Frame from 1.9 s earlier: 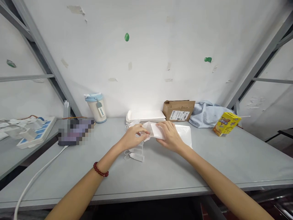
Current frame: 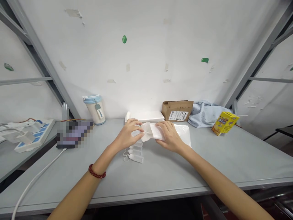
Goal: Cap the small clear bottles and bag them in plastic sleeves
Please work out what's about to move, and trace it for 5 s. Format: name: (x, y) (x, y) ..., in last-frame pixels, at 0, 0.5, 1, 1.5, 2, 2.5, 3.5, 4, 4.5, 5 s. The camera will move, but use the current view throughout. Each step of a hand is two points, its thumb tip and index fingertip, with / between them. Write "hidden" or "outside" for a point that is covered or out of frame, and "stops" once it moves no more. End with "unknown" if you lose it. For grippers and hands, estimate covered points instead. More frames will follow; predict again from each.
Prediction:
left hand: (143, 134)/(145, 134) (147, 133)/(148, 136) (141, 128)/(142, 129) (149, 138)/(152, 142) (148, 143)/(147, 148) (147, 141)/(144, 148) (145, 141)/(139, 146) (143, 130)/(143, 132) (129, 130)/(130, 128) (131, 130)/(131, 128)
right hand: (157, 138)/(154, 126) (156, 140)/(153, 127) (159, 137)/(154, 124) (157, 140)/(151, 127) (157, 142)/(150, 130) (157, 143)/(150, 130) (156, 144)/(148, 130) (158, 138)/(153, 125) (160, 134)/(157, 123) (160, 135)/(156, 123)

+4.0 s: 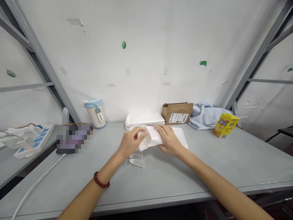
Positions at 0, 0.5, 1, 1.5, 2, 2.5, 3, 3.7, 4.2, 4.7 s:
white plastic sleeve: (163, 137) (166, 135) (166, 134) (167, 135) (168, 135) (167, 137) (166, 137) (166, 126) (182, 141) (182, 137)
small clear bottle with ring: hidden hidden (136, 127) (134, 125) (144, 131) (147, 135) (145, 139) (136, 119) (139, 123) (137, 128)
left hand: (144, 134)/(144, 136) (130, 134)/(130, 132) (132, 134)/(132, 132) (128, 125)/(125, 123) (142, 133)/(141, 131) (149, 137)/(148, 136) (151, 141)/(151, 136) (128, 120)/(131, 126) (132, 122)/(134, 130) (134, 124)/(134, 131)
right hand: (159, 142)/(153, 129) (161, 137)/(158, 126) (161, 138)/(157, 126) (162, 138)/(157, 127) (161, 138)/(157, 126) (159, 141)/(154, 129) (159, 141)/(154, 129) (168, 131)/(170, 118) (179, 131)/(183, 125) (178, 143)/(186, 124)

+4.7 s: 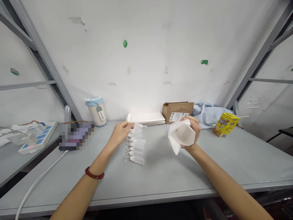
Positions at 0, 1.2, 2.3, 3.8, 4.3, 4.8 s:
white plastic sleeve: (181, 135) (169, 131) (164, 136) (172, 132) stops
left hand: (134, 122)/(134, 130) (134, 135)/(131, 138) (145, 132)/(141, 139) (149, 125)/(150, 124) (144, 120)/(146, 121) (143, 115)/(145, 115)
right hand: (177, 140)/(185, 122) (164, 133)/(160, 123) (158, 137)/(150, 129) (170, 136)/(162, 136) (166, 135)/(159, 133) (170, 137)/(158, 133)

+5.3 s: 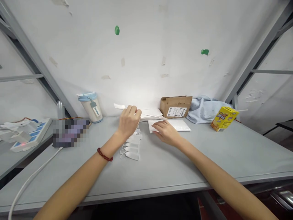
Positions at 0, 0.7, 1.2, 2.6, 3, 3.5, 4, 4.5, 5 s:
white plastic sleeve: (139, 112) (152, 117) (162, 131) (168, 127) (169, 127) (169, 127) (165, 129) (168, 126) (168, 126)
small clear bottle with ring: hidden hidden hidden (132, 123) (130, 119) (139, 119) (144, 124) hidden hidden
left hand: (136, 113)/(138, 116) (127, 114)/(126, 110) (150, 133)/(149, 131) (125, 121)/(126, 122) (123, 117)/(123, 118) (134, 119)/(134, 121) (143, 125)/(144, 126) (126, 127)/(126, 126) (127, 138)/(126, 136)
right hand: (154, 132)/(151, 128) (163, 124)/(159, 127) (150, 139)/(152, 118) (159, 128)/(155, 119) (159, 128)/(155, 119) (159, 128)/(156, 119) (155, 130)/(151, 121) (159, 126)/(156, 117) (159, 126)/(155, 117)

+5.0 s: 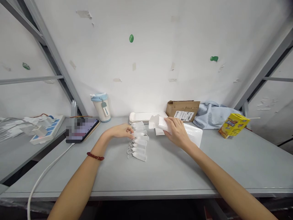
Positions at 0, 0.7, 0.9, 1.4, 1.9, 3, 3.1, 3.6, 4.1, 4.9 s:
small clear bottle with ring: (139, 134) (139, 133) (138, 133) (137, 134) (138, 131) (150, 129) hidden hidden hidden hidden
small clear bottle with ring: hidden (138, 125) (138, 125) (138, 125) (138, 125) (138, 125) (138, 125) (138, 125) (138, 121) (147, 127)
left hand: (135, 138)/(134, 137) (134, 132)/(126, 138) (134, 133)/(125, 138) (132, 137)/(133, 134) (133, 130)/(132, 133) (148, 134)/(151, 141) (145, 130)/(149, 133) (131, 127)/(131, 127) (133, 120)/(132, 121) (146, 128)/(146, 129)
right hand: (167, 129)/(163, 120) (166, 129)/(163, 120) (167, 129)/(164, 120) (166, 129)/(163, 120) (166, 130)/(163, 121) (161, 135)/(156, 126) (163, 134)/(158, 125) (167, 129)/(163, 121) (166, 130)/(163, 121) (162, 135)/(157, 126)

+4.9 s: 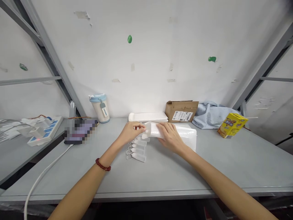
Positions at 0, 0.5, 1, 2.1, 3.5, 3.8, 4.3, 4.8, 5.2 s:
white plastic sleeve: (172, 134) (172, 134) (172, 135) (180, 142) (161, 132) (163, 130) (170, 122) (172, 127) (173, 128)
left hand: (145, 129)/(145, 130) (149, 133)/(152, 134) (146, 135)/(148, 143) (138, 126)/(145, 128) (147, 122)/(149, 131) (150, 134)/(155, 129) (148, 122)/(148, 126) (158, 129)/(155, 128) (157, 129)/(156, 128)
right hand: (161, 135)/(156, 126) (160, 135)/(155, 126) (160, 135)/(155, 127) (180, 152)/(186, 131) (164, 133)/(154, 129) (166, 130)/(158, 130) (166, 125)/(166, 115) (167, 132)/(167, 128) (169, 134)/(167, 128)

